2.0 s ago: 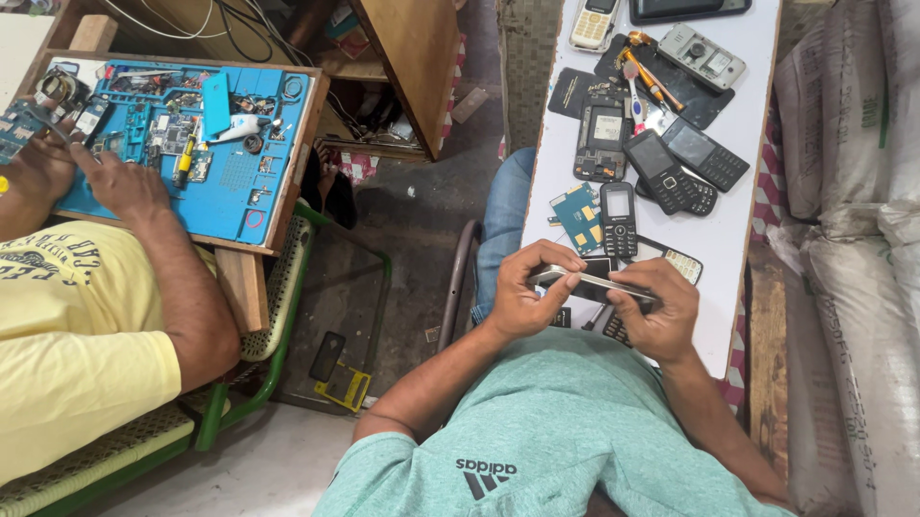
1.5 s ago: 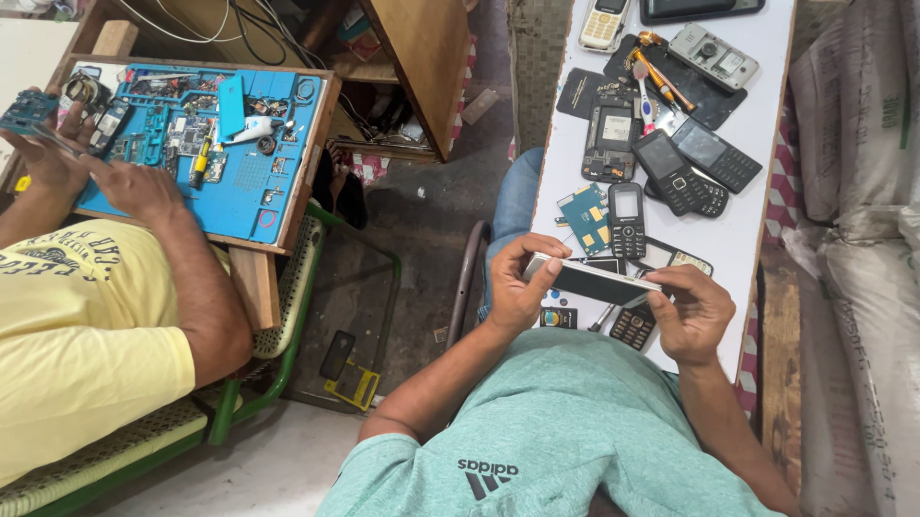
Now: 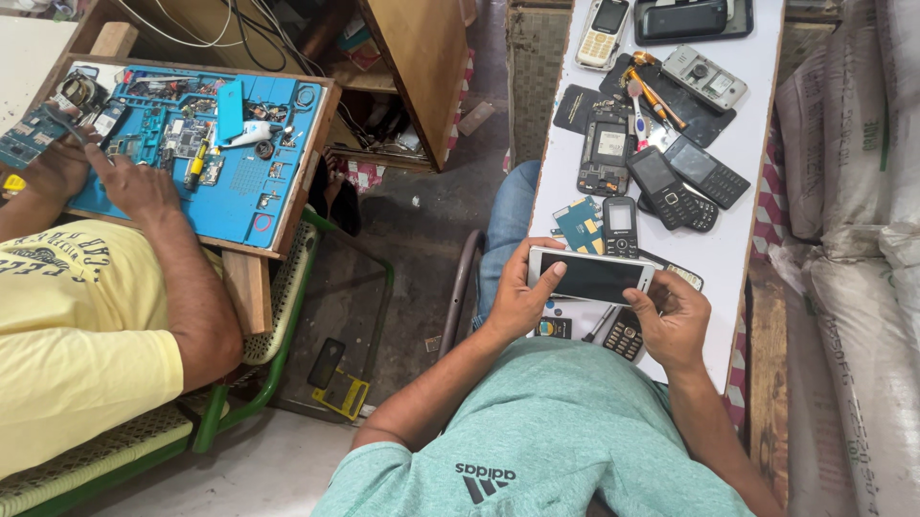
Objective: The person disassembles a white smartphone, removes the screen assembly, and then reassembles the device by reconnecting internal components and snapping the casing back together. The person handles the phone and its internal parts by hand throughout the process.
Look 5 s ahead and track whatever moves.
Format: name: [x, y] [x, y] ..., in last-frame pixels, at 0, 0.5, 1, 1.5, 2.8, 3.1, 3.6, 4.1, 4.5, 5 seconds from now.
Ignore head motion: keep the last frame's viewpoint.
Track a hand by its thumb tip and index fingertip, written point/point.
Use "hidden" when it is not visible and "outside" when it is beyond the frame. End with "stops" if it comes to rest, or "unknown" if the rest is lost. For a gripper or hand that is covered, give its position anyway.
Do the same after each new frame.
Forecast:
left hand: [564, 266]/[563, 249] [562, 267]/[560, 251] [552, 261]/[552, 247] [554, 265]/[555, 250] [559, 270]/[558, 254] [559, 272]/[560, 257] [561, 273]/[562, 259] [560, 273]/[561, 260] [562, 273]/[562, 260] [568, 287]/[570, 273]
right hand: [627, 292]/[636, 281] [624, 290]/[631, 279] [628, 286]/[629, 274] [639, 284]/[641, 288] [642, 281]/[642, 268] [644, 283]/[637, 274] [644, 286]/[646, 286] [648, 285]/[652, 280] [648, 284]/[651, 281] [636, 290]/[642, 276]

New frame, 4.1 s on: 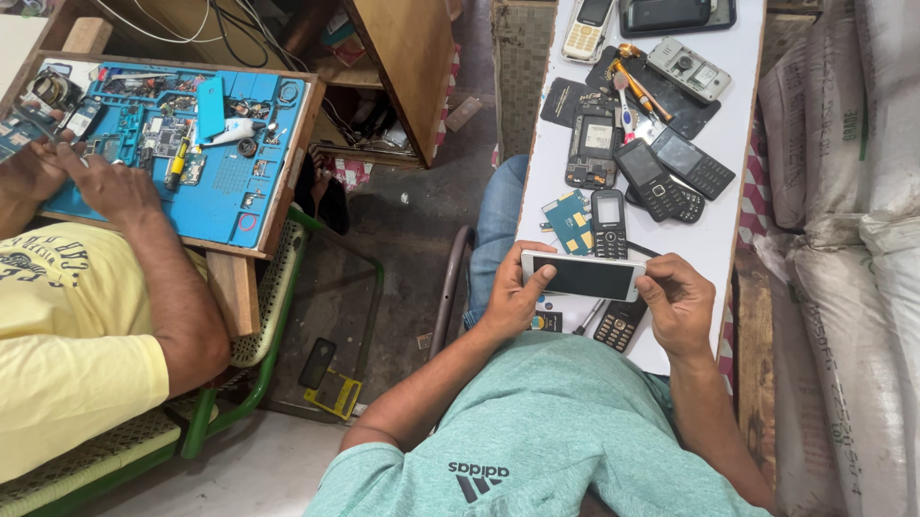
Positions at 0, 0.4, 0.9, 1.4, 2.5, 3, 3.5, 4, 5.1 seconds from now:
white smartphone: [584, 276] [584, 276] [588, 275] [595, 294] [595, 299] [588, 308] [587, 308] [596, 293] [585, 305]
left hand: [551, 269]/[551, 255] [552, 269]/[552, 256] [559, 282]/[560, 269] [567, 294]/[576, 277] [586, 300]/[600, 278] [580, 297]/[599, 291] [578, 303]/[604, 280] [590, 294]/[614, 276] [588, 295]/[614, 295]
right hand: [638, 279]/[642, 274] [637, 278]/[641, 275] [626, 284]/[632, 271] [638, 279]/[644, 260] [623, 255]/[623, 238] [617, 269]/[616, 252] [619, 270]/[617, 255] [606, 280]/[626, 236] [596, 294]/[616, 250]

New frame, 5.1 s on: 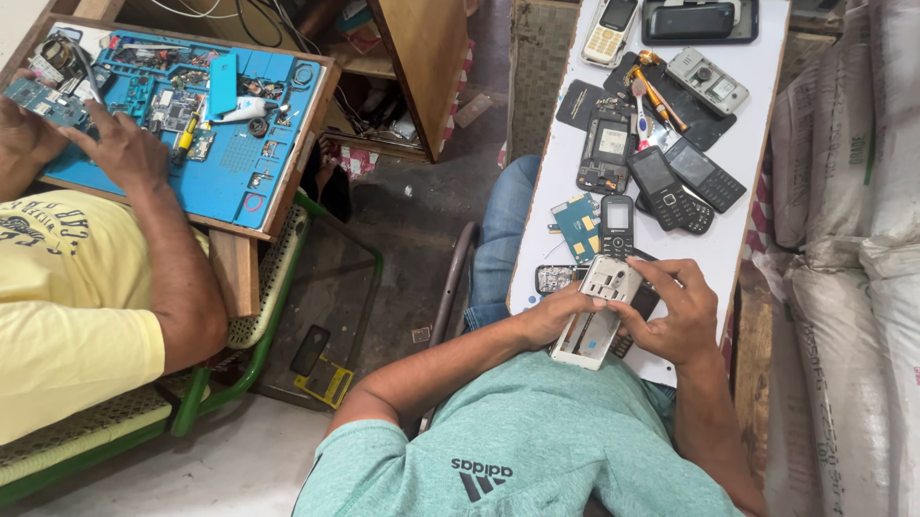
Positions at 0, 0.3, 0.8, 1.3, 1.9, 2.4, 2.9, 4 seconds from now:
white smartphone: [597, 312] [595, 311] [593, 307] [597, 308] [591, 283] [584, 275] stops
left hand: [600, 302]/[625, 304] [573, 260]/[628, 289] [578, 258]/[628, 279] [585, 264]/[628, 285] [579, 255]/[604, 238] [576, 246]/[569, 207] [576, 246]/[556, 213] [604, 283]/[555, 208]
right hand: [609, 302]/[634, 260] [605, 303]/[629, 257] [602, 300]/[627, 256] [606, 303]/[630, 255] [597, 308]/[618, 273] [609, 326]/[602, 295] [613, 322]/[604, 297] [615, 318]/[609, 295]

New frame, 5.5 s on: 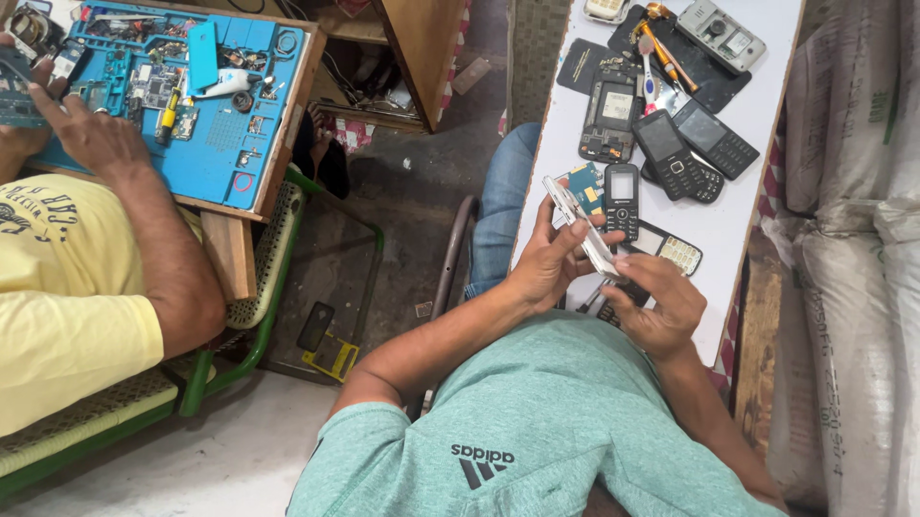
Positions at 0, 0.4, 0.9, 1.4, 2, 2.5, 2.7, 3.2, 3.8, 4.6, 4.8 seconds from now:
white smartphone: [584, 231] [596, 230] [655, 231] [633, 245] [613, 255] [622, 262] [616, 257] [615, 253] stops
left hand: [580, 223]/[564, 182] [589, 215]/[585, 194] [591, 230]/[588, 201] [576, 230]/[578, 218] [574, 233]/[577, 220] [578, 237]/[576, 212] [579, 241]/[578, 214] [583, 244]/[582, 218] [581, 245]/[579, 214] stops
right hand: [601, 284]/[620, 265] [628, 261]/[645, 254] [687, 250]/[703, 243] [662, 262]/[698, 226] [605, 289]/[640, 229] [608, 294]/[643, 240] [606, 289]/[641, 238] [604, 283]/[637, 234] [598, 283]/[634, 233] [597, 283]/[626, 240] [598, 284]/[626, 239]

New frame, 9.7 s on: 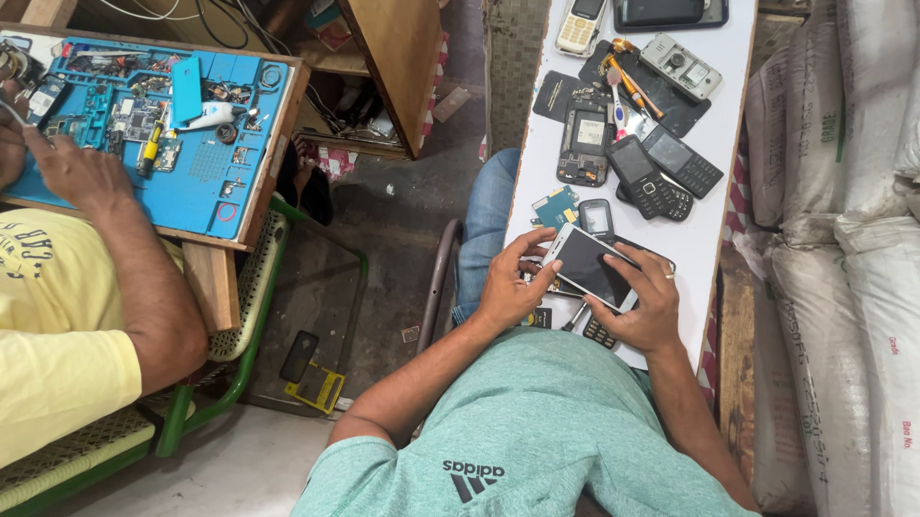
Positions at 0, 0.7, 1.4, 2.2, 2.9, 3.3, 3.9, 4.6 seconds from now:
left hand: [557, 264]/[553, 232] [561, 267]/[557, 234] [562, 272]/[560, 236] [560, 272]/[559, 237] [572, 289]/[571, 235] [566, 280]/[563, 233] stops

